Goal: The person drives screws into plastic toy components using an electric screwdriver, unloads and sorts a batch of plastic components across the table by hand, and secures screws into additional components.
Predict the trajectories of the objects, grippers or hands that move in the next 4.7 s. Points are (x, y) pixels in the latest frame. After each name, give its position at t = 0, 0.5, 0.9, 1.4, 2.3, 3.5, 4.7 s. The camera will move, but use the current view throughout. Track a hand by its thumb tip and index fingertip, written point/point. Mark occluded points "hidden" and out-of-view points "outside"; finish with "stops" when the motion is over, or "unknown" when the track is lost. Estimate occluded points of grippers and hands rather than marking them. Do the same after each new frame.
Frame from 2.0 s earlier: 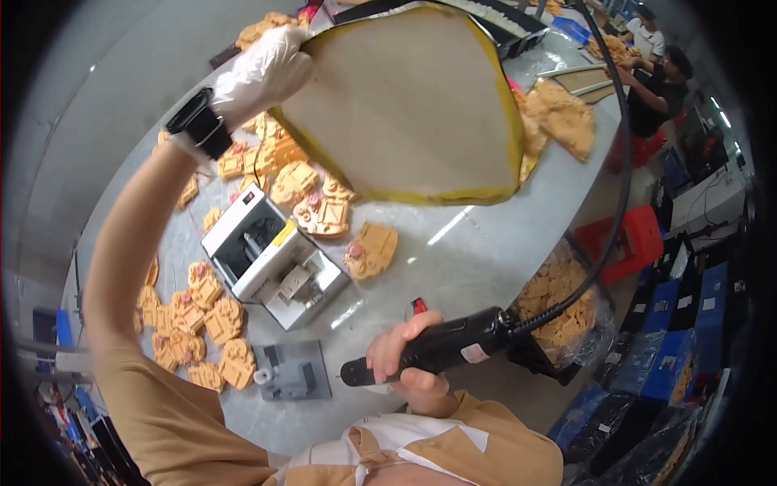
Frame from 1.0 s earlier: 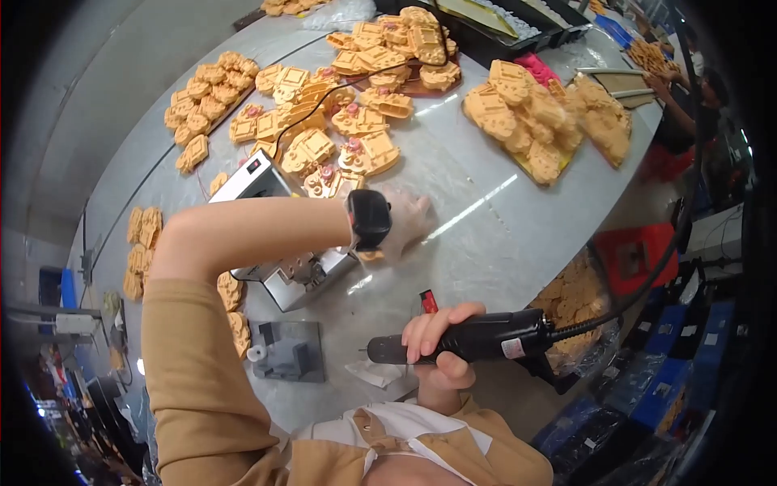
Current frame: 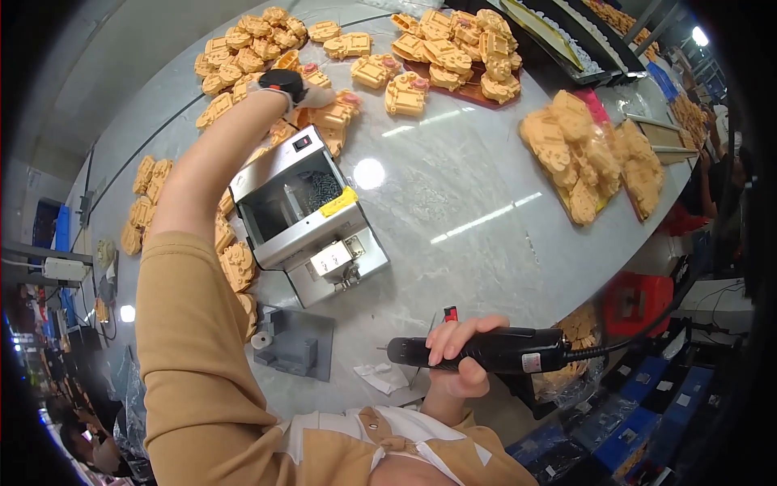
black electric screwdriver: (480, 351) (458, 327) (459, 317) (449, 324) (449, 326) outside (326, 19)
orange plastic toy shell: (348, 45) (348, 45) (348, 45) (348, 45) (348, 45) (330, 37) (187, 148)
orange plastic toy shell: (323, 30) (323, 30) (323, 30) (323, 30) (323, 30) (323, 30) (356, 62)
left hand: (340, 116)/(325, 114) (247, 103)/(240, 106) (423, 97)/(434, 81) (281, 155)/(261, 148) (238, 97)/(230, 76) (146, 189)/(141, 159) (166, 227)/(159, 190)
right hand: (465, 365)/(487, 322) (444, 342)/(459, 300) (446, 329)/(461, 288) (433, 336)/(447, 293) (451, 323)/(468, 284) outside (315, 24)/(319, 16)

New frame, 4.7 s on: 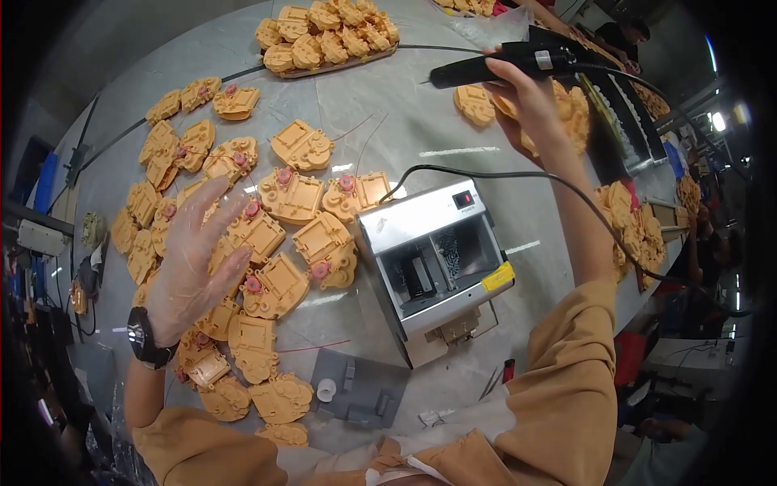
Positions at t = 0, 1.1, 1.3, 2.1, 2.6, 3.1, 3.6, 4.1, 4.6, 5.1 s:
black electric screwdriver: (504, 64) (605, 237) (596, 319) (551, 342) (558, 319) (557, 310) (552, 307) (556, 315) stops
left hand: (237, 251)/(243, 196) (344, 164)/(344, 136) (300, 180)/(300, 145) (349, 211)/(361, 187) (299, 312)/(296, 280) (240, 318)/(237, 288) (288, 462)/(227, 443) (271, 443)/(216, 422) (275, 420)/(237, 395) (321, 361)/(307, 309)
right hand: (494, 64)/(492, 53) (611, 233)/(619, 203) (594, 305)/(610, 287) (550, 325)/(564, 313) (550, 299)/(564, 294) (542, 298)/(557, 292) (534, 294)/(551, 290) (539, 301)/(558, 292) (552, 308)/(569, 301) (543, 302)/(565, 292)

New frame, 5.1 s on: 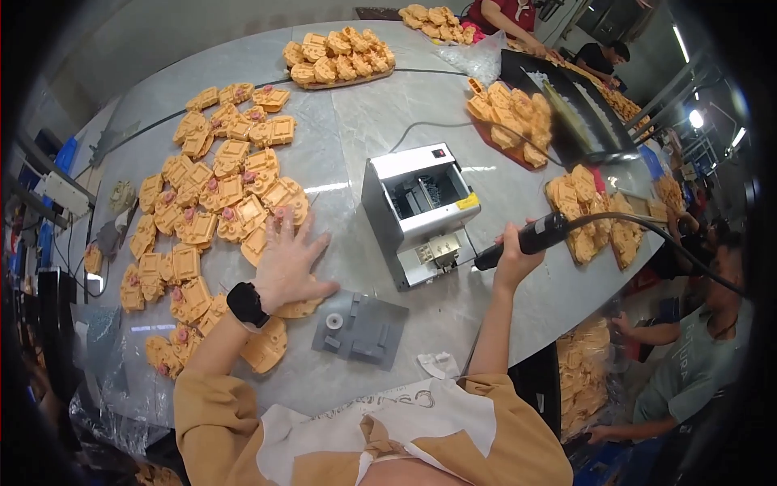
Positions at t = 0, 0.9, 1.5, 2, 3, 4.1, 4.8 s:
brown-edged tray for toy parts: (340, 61) (340, 61) (350, 61) (340, 70) (344, 122) (252, 120) (95, 264)
left hand: (332, 286)/(324, 239) (309, 190)/(306, 174) (317, 95)/(316, 86) (327, 109)/(325, 101) (291, 148)/(294, 148) (203, 177)/(204, 160) (79, 303)/(69, 297)

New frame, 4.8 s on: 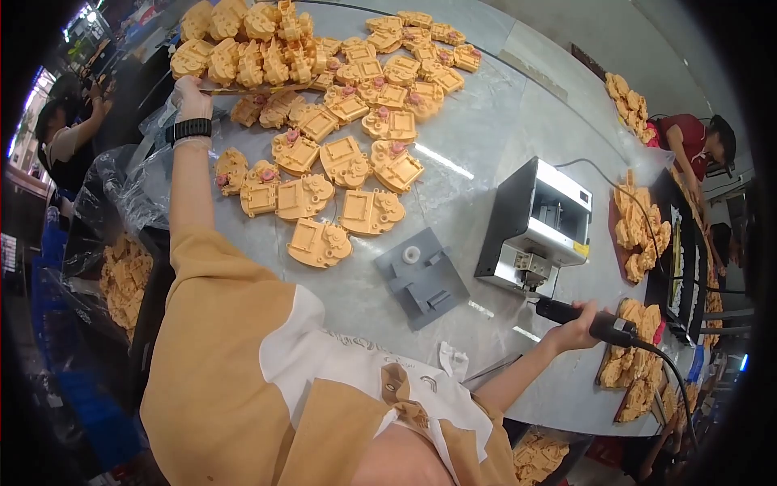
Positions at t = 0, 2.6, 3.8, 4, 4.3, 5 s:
black electric screwdriver: (588, 322) (599, 334) (597, 328) (595, 326) (595, 329) (629, 430)
brown-edged tray for toy parts: (249, 55) (677, 256) stops
red tray of toy parts: (640, 228) (640, 228) (571, 152) (545, 120) (528, 97) (536, 100)
left hand: (200, 75)/(193, 66) (674, 253)/(663, 247) (523, 141)/(523, 131) (497, 117)/(496, 107) (480, 101)/(473, 94) (485, 105)/(480, 92)
right hand: (593, 302)/(605, 306) (600, 316)/(606, 322) (598, 313)/(606, 318) (597, 311)/(606, 315) (597, 312)/(606, 317) (643, 416)/(639, 429)

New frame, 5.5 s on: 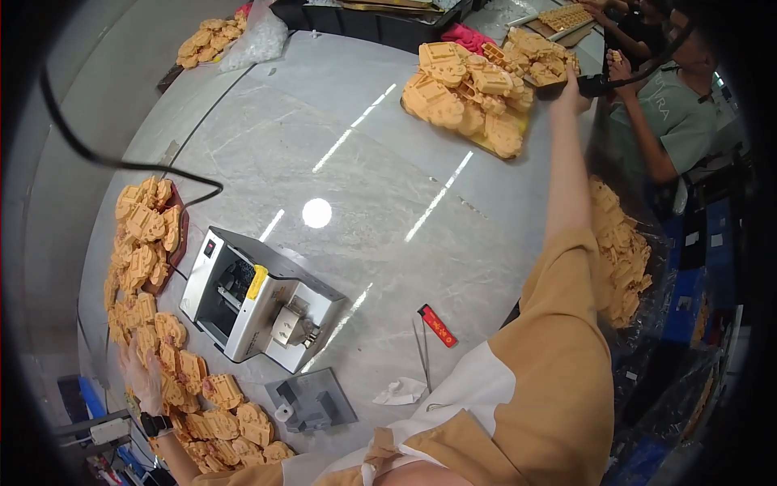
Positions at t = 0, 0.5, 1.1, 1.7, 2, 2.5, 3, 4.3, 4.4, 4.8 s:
black electric screwdriver: (575, 87) (570, 113) (530, 89) (388, 84) (368, 78) (333, 91) (308, 108) (293, 159) (269, 165) (341, 166)
yellow tray of toy parts: (469, 97) (456, 103) (420, 108) (237, 158) stops
orange plastic toy shell: (432, 101) (403, 102) (326, 118) (176, 192) (179, 182) (148, 226) hidden hidden hidden hidden
orange toy shell with pink gear: hidden hidden hidden (296, 118) (296, 118) (287, 141) (299, 172) (270, 197) (264, 191) (152, 353)
left hand: (146, 354)/(131, 341) (145, 320)/(131, 304) (144, 335)/(132, 320) (168, 215)/(157, 195) (189, 189)/(178, 165) (154, 244)/(134, 210) (186, 430)/(160, 400) (242, 207)/(256, 206) (239, 211)/(249, 208) (144, 371)/(140, 346)
right hand: (567, 66)/(581, 75) (561, 95)/(569, 94) (517, 76)/(529, 72) (370, 81)/(383, 72) (356, 69)/(367, 63) (315, 86)/(326, 79) (293, 103)/(302, 93) (287, 155)/(290, 139) (265, 155)/(270, 139) (323, 154)/(328, 120)

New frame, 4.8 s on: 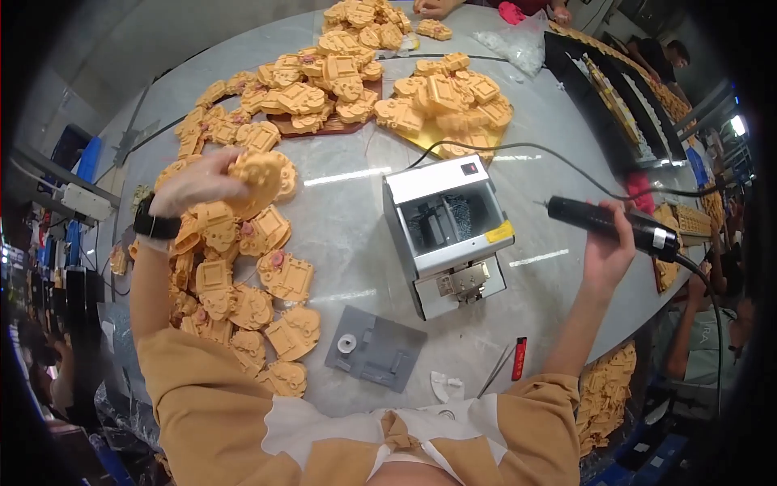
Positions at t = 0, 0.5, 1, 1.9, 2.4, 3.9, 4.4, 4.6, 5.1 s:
black electric screwdriver: (613, 226) (568, 300) (565, 311) (555, 314) (556, 297) (555, 286) (555, 286) (555, 286) (556, 292)
orange toy shell with pink gear: (255, 182) (233, 244) (233, 244) hidden hidden hidden hidden hidden hidden
left hand: (251, 193)/(262, 165) (250, 131)/(238, 103) (252, 129)/(243, 107) (218, 116)/(201, 97) (222, 134)/(208, 136) (219, 119)/(215, 126) (216, 126)/(214, 127) (214, 122)/(208, 126) (197, 150)/(188, 156)
right hand: (618, 214)/(624, 198) (561, 284)/(579, 272) (563, 294)/(579, 284) (548, 299)/(571, 289) (545, 281)/(566, 272) (546, 272)/(564, 258) (545, 271)/(563, 258) (546, 273)/(563, 259) (548, 277)/(565, 265)

